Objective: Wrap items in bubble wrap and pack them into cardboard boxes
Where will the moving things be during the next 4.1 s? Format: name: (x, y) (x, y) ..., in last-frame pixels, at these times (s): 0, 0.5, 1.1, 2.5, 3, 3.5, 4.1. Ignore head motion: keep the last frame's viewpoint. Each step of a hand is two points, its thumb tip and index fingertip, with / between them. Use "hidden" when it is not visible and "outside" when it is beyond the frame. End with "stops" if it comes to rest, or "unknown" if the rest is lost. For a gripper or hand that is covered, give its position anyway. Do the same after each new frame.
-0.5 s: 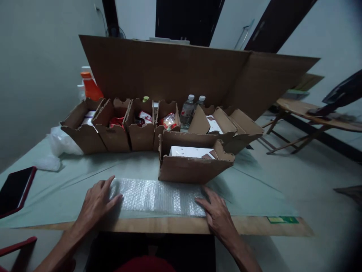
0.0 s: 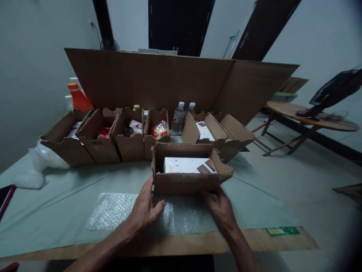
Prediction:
long bubble wrap strip: (148, 213) (148, 213) (143, 213) (142, 215) (142, 195) (138, 202) (138, 204)
cardboard box with white carton: (188, 171) (197, 162) stops
left hand: (161, 199)/(156, 174) (154, 191)/(153, 169) (125, 223)/(133, 212) outside/(131, 231) (133, 207)/(132, 184) (128, 230)/(134, 210) (129, 228)/(136, 211)
right hand: (205, 190)/(205, 184) (220, 187)/(221, 180) (185, 220)/(180, 212) (163, 234)/(153, 241) (158, 230)/(150, 216) (149, 221)/(142, 220) (148, 219)/(140, 216)

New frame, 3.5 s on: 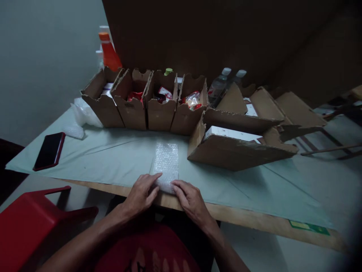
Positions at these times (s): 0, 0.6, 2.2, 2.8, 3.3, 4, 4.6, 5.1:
long bubble wrap strip: (166, 168) (165, 170) (187, 183) (227, 122) (219, 127) (209, 134) stops
cardboard box with white carton: (236, 142) (236, 142) (236, 142) (231, 146) (226, 145) (233, 143) (241, 148) (212, 137)
left hand: (156, 187)/(162, 174) (157, 186)/(163, 175) (182, 182)/(179, 165) (191, 162)/(191, 143) (194, 168)/(197, 142) (193, 168)/(197, 144) (208, 165)/(201, 137) (175, 161)/(164, 137)
right hand: (175, 185)/(169, 183) (173, 184)/(166, 179) (195, 189)/(188, 182) (235, 124)/(233, 127) unknown

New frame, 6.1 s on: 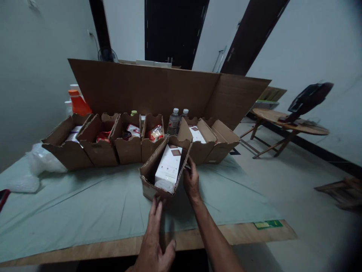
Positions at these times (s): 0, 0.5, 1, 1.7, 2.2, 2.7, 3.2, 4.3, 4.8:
cardboard box with white carton: (167, 170) (177, 169) (178, 153) (174, 134) stops
cardboard box with packaged bread: (153, 136) (153, 136) (153, 136) (153, 136) (151, 137) (168, 185) (181, 186) (176, 158) (176, 158)
short bubble wrap sheet: (23, 184) (23, 184) (23, 184) (23, 184) (23, 184) (23, 184) (23, 184) (23, 184) (26, 164)
left hand: (168, 238)/(161, 204) (190, 245)/(184, 207) (188, 208)/(184, 180) (162, 191)/(163, 175) (135, 202)/(139, 195) (125, 200)/(125, 189) (147, 200)/(147, 185) (136, 225)/(140, 202) (29, 168)/(29, 152)
right hand: (184, 166)/(186, 156) (187, 161)/(185, 155) (191, 166)/(187, 163) (187, 167)/(184, 165) (156, 145)/(151, 142) (200, 211)/(190, 207) (198, 208)/(199, 202) unknown

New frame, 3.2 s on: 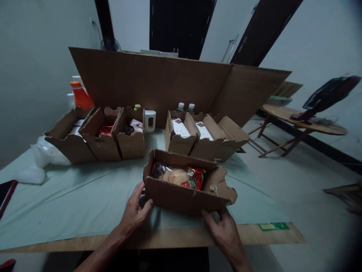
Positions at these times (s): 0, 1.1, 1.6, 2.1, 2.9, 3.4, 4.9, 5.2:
cardboard box with packaged bread: (186, 184) (183, 156) stops
short bubble wrap sheet: (29, 176) (29, 176) (33, 156) (28, 165) (135, 205) (141, 209) (145, 217) (146, 205)
left hand: (150, 196)/(151, 181) (138, 220)/(142, 197) (34, 160)/(34, 144) (45, 170)/(49, 170) (101, 216)/(106, 203) (110, 207)/(110, 205) (119, 207)/(129, 193) (116, 201)/(121, 193)

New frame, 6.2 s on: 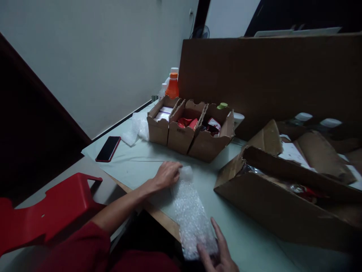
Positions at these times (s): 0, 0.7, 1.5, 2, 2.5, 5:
short bubble wrap sheet: (191, 212) (189, 192) (188, 200) (186, 205) (184, 201) hidden
left hand: (176, 174)/(182, 170) (172, 212)/(183, 200) (173, 207)/(181, 197) (173, 213)/(185, 203) (170, 205)/(166, 189) (247, 205)/(238, 174)
right hand: (198, 242)/(203, 220) (199, 229)/(198, 213) (195, 222)/(192, 211) (195, 227)/(192, 216) (193, 213)/(188, 209) (329, 252)/(323, 242)

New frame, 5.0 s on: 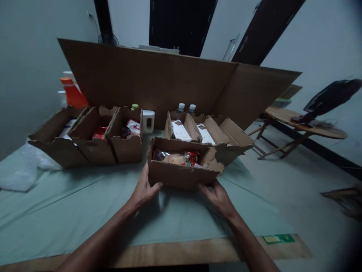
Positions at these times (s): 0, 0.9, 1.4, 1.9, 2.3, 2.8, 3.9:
cardboard box with packaged bread: (182, 165) (145, 189) (154, 189) (163, 171) (162, 160) (157, 134) (157, 134)
left hand: (162, 182)/(153, 160) (116, 204)/(111, 183) (130, 205)/(115, 184) (151, 215)/(146, 184) (146, 199)/(147, 179) (145, 162)/(144, 165) (116, 216)/(123, 210)
right hand: (202, 183)/(202, 178) (176, 223)/(177, 207) (178, 199)/(178, 196) (173, 200)/(174, 195) (173, 191)/(171, 189) (174, 189)/(171, 182) (133, 139)/(133, 133)

